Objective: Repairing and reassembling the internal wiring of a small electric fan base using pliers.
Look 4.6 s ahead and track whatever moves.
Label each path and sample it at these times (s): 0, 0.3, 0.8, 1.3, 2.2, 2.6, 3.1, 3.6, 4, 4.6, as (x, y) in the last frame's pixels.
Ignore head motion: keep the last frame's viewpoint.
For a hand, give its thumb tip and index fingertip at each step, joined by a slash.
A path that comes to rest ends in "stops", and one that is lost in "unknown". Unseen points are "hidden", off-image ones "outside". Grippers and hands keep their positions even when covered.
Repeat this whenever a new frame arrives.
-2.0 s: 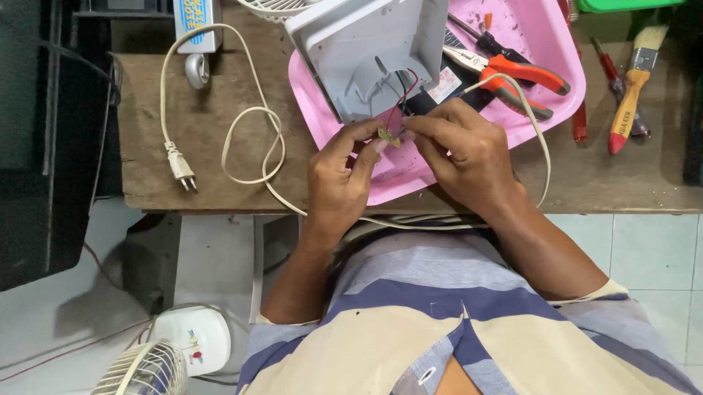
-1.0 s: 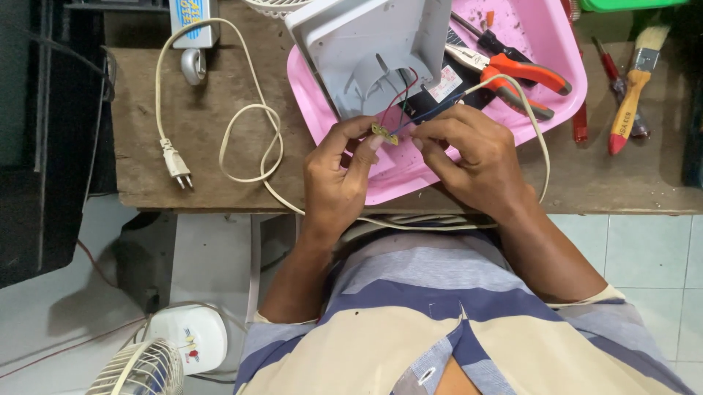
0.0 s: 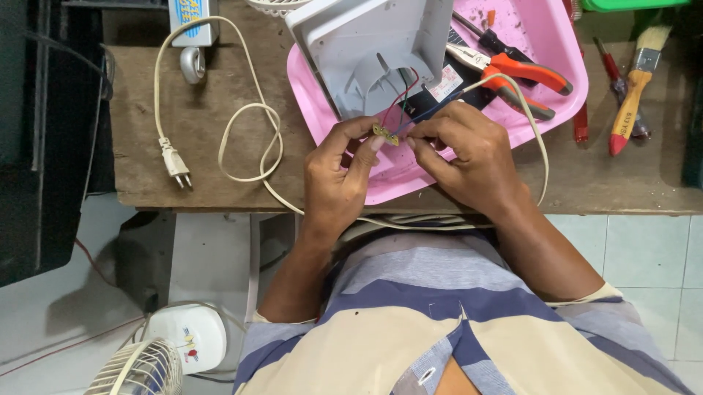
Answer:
cream power cord with plug: (514, 86) (523, 85) (525, 86) (517, 85) (522, 84) (518, 86) (517, 86) (517, 86) (519, 84) (494, 82)
left hand: (378, 135)/(378, 119) (378, 134)/(376, 117) (389, 141)/(389, 123) (390, 143)/(393, 127) (389, 141)/(391, 125) (381, 137)/(381, 121) (382, 136)/(381, 119) (382, 138)/(382, 121) (386, 140)/(384, 123) (378, 148)/(383, 129)
right hand: (415, 134)/(411, 130) (421, 147)/(420, 141) (422, 135)/(415, 135) (420, 128)/(414, 126) (423, 130)/(417, 128) (419, 135)/(415, 132) (418, 135)/(416, 133) (417, 134)/(416, 130) (424, 134)/(419, 123) (491, 118)/(496, 96)

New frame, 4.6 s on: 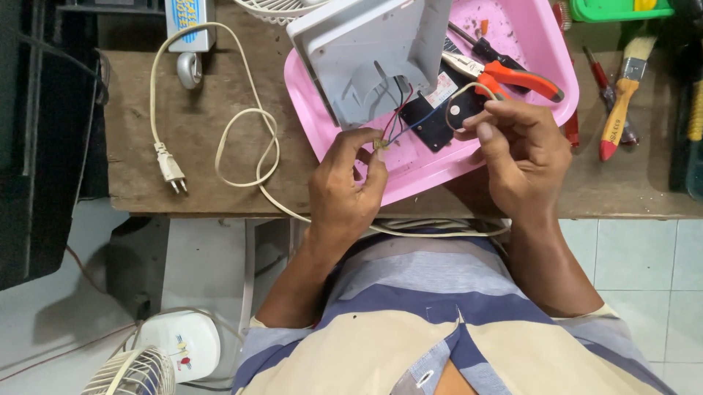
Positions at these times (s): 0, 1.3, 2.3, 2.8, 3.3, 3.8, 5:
left hand: (374, 153)/(379, 135) (410, 128)/(410, 126) (402, 148)/(391, 146) (397, 147)/(389, 147) (365, 145)/(362, 142) (383, 148)/(370, 149) (389, 143)/(410, 124)
right hand: (484, 124)/(489, 104) (458, 134)/(470, 135) (477, 136)/(480, 137) (567, 90)/(556, 114) (501, 103)/(534, 139) (475, 113)/(476, 106) (414, 129)/(409, 126)

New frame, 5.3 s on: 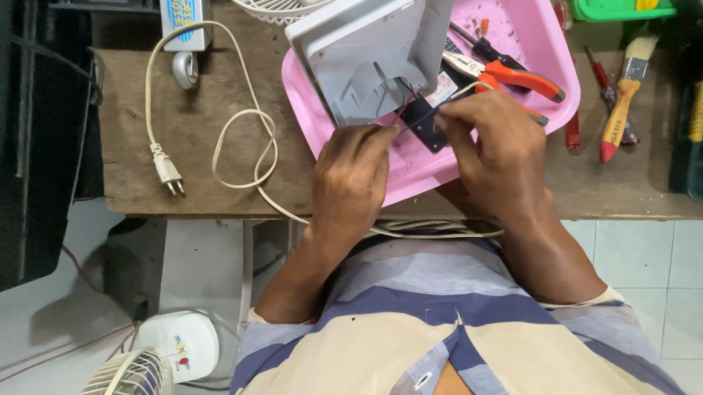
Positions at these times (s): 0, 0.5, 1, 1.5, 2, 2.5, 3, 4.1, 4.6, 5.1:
cream power cord with plug: (487, 86) (493, 87) (500, 85) (500, 87) (499, 87) (502, 87) (494, 87) (498, 92) (477, 99) (541, 181)
left hand: (378, 142)/(398, 127) (384, 139)/(395, 132) (372, 137)/(384, 115) (420, 145)/(410, 107) (412, 126)/(427, 113) (415, 127)/(422, 115) (410, 116)/(419, 109) (450, 154)/(453, 138) (418, 155)/(452, 154) (434, 164)/(449, 167)
right hand: (443, 109)/(439, 111) (438, 115)/(437, 117) (442, 114)/(441, 112) (436, 119)/(434, 118) (435, 127)/(432, 126) (431, 133)/(437, 129) (444, 124)/(451, 125) (460, 126)/(469, 155) (485, 94)/(481, 86) (440, 126)/(454, 120)

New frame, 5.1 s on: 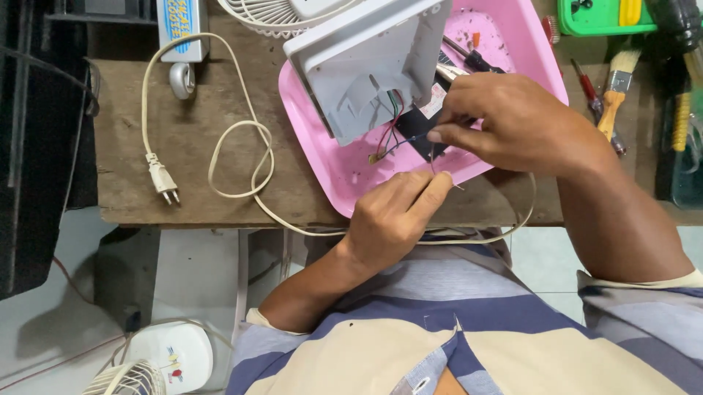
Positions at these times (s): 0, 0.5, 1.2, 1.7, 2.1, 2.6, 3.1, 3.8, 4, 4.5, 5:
cream power cord with plug: (533, 192) (533, 191) (540, 188) (477, 104) (455, 128) (458, 135) (488, 128) (489, 151) (484, 153) (481, 153) (473, 150)
left hand: (429, 175)/(444, 177) (424, 171)/(441, 177) (414, 173)/(438, 176) (406, 171)/(436, 174) (450, 151)/(439, 139) (430, 141)/(424, 166) (434, 144)/(419, 170) (443, 139)/(454, 162) (453, 145)/(451, 163) (473, 151)/(448, 160) (463, 135)/(432, 157)
right hand: (434, 138)/(447, 131) (448, 91)/(456, 109) (446, 114)/(463, 118) (458, 118)/(465, 100) (460, 128)/(461, 127) (468, 133)/(465, 129) (522, 93)/(532, 116) (488, 154)/(490, 150) (490, 154)/(491, 152) (484, 154)/(482, 151) (475, 151)/(480, 151)

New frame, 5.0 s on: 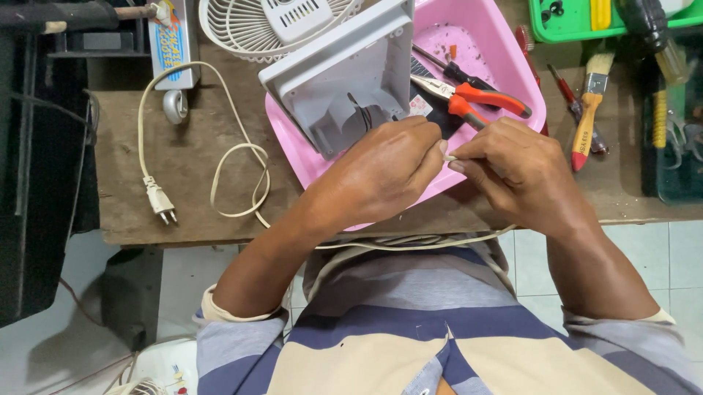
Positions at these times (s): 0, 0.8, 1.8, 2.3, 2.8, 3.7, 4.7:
cream power cord with plug: (450, 159) (451, 142) (458, 124) (467, 121) (464, 121) (470, 114) (487, 131)
left hand: (440, 145)/(412, 168) (447, 155)/(417, 160) (375, 147)/(334, 190) (299, 187)/(306, 188) (348, 182)/(331, 177) (381, 187)/(383, 186) (430, 164)/(413, 180)
right hand: (454, 160)/(458, 160) (464, 146)/(467, 149) (465, 130)/(469, 130) (484, 111)/(499, 123) (380, 179)/(390, 159) (432, 178)/(427, 174) (456, 205)/(465, 202)

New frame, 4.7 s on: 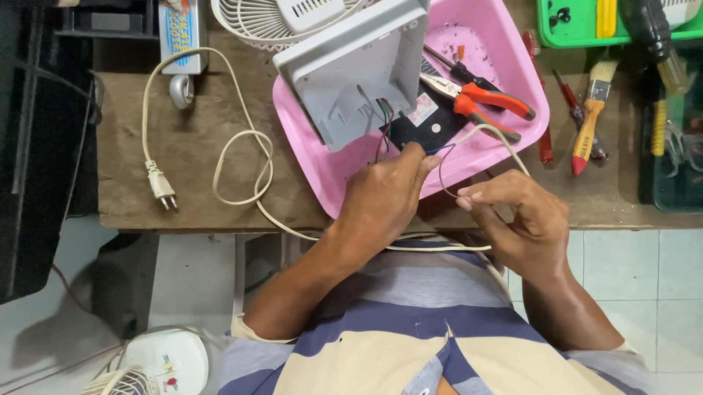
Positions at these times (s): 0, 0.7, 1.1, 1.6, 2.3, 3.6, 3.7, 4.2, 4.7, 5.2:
cream power cord with plug: (492, 128) (506, 128) (506, 127) (503, 123) (498, 123) (527, 229) (528, 229) (531, 230) (491, 117) (484, 114)
left hand: (434, 159)/(416, 176) (438, 176)/(420, 195) (352, 178)/(343, 194) (365, 170)/(349, 126) (388, 175)/(385, 148) (401, 164)/(389, 125) (409, 162)/(393, 118) (410, 150)/(410, 112) (403, 164)/(407, 114) (428, 170)/(424, 157)
right hand: (458, 201)/(468, 198) (464, 196)/(477, 194) (465, 189)/(474, 184) (456, 172)/(455, 169) (419, 191)/(423, 177) (425, 119)/(429, 116) (428, 114)/(431, 113) (430, 103)/(438, 115) (431, 178)/(429, 159) (448, 152)/(448, 149)

